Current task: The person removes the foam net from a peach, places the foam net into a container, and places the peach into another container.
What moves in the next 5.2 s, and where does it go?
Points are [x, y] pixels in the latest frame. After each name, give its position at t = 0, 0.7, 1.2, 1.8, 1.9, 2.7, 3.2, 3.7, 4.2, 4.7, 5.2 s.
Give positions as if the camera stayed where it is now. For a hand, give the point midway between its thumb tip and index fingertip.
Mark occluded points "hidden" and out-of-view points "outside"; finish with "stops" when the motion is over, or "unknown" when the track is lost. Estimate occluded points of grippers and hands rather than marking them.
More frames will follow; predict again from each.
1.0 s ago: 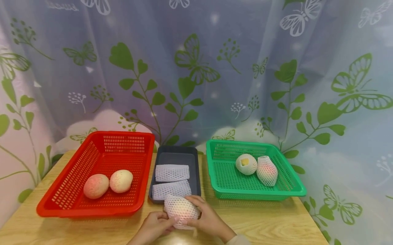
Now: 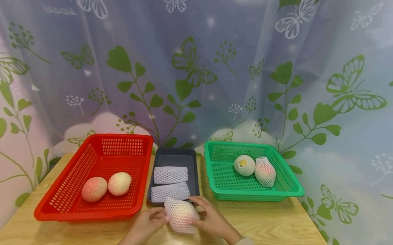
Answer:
left hand: [168, 209] [166, 197] [146, 191] [136, 188] [139, 187] [166, 192] [177, 201] [179, 207] stops
right hand: [188, 204] [205, 195] [217, 195] [227, 195] [226, 195] [209, 198] [198, 203] [190, 208] [184, 210] [182, 209] [183, 206]

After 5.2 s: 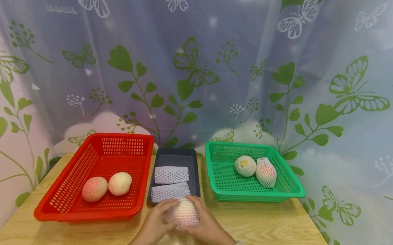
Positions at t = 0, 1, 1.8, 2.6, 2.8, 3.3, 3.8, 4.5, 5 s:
yellow-pink peach: [184, 213] [190, 199] [188, 202] [186, 202] [184, 202] [177, 202] [176, 202] [165, 194] [133, 187]
white foam net: [183, 213] [187, 198] [185, 202] [184, 202] [183, 202] [180, 204] [180, 203] [183, 193] [186, 176]
left hand: [181, 207] [164, 183] [169, 195] [173, 193] [174, 194] [176, 198] [176, 198] [166, 188] [136, 180]
right hand: [184, 207] [191, 193] [190, 197] [189, 195] [189, 195] [189, 195] [192, 195] [196, 185] [195, 171]

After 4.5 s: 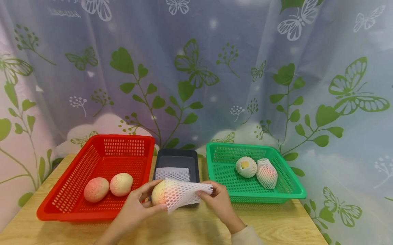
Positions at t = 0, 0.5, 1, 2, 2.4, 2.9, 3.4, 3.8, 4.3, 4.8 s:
yellow-pink peach: [166, 195] [135, 187] [116, 190] [117, 201] stops
white foam net: [184, 194] [187, 176] [176, 177] [172, 187] stops
left hand: [167, 188] [138, 180] [121, 183] [124, 195] [122, 193] [122, 192] [124, 191] [123, 189] [125, 182] [149, 171]
right hand: [197, 185] [196, 172] [186, 171] [181, 183] [181, 183] [182, 180] [182, 178] [181, 175] [180, 169] [194, 159]

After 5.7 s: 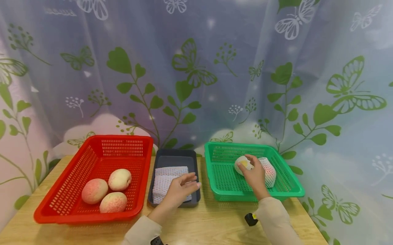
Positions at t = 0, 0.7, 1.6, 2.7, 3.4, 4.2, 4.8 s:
pink peach in white foam net: [268, 173] [268, 173] [263, 173] [264, 174] [266, 167] [254, 157] [232, 158]
left hand: [198, 175] [210, 183] [213, 186] [213, 186] [213, 186] [207, 182] [196, 174]
right hand: [239, 157] [261, 161] [262, 168] [261, 171] [263, 164] [253, 155] [232, 155]

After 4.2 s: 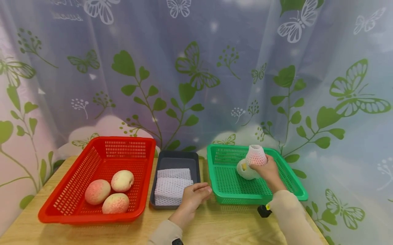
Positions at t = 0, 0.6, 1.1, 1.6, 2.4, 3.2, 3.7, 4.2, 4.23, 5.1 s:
pink peach in white foam net: [256, 160] [234, 161] [214, 168] [199, 180] [187, 205] [183, 217] stops
left hand: [209, 184] [198, 176] [191, 174] [186, 179] [179, 201] [181, 222] [180, 223] [179, 223] [179, 223] [170, 215]
right hand: [255, 157] [234, 157] [215, 163] [201, 174] [189, 196] [186, 205] [186, 207] [186, 208] [186, 208] [189, 206]

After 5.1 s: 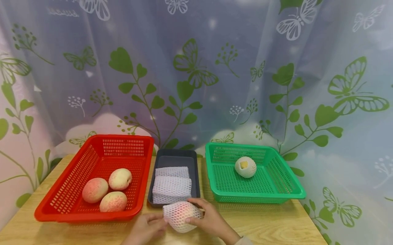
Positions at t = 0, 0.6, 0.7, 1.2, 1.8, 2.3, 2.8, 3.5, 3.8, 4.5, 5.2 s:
pink peach in white foam net: [182, 216] [184, 217] [184, 216] [193, 220] stops
left hand: [168, 214] [168, 202] [168, 200] [160, 194] [145, 191] [140, 191] [143, 191] [162, 190] [178, 197] [191, 208] [191, 210]
right hand: [187, 204] [191, 200] [193, 198] [209, 191] [226, 191] [230, 194] [229, 194] [215, 198] [206, 202] [196, 210] [195, 211]

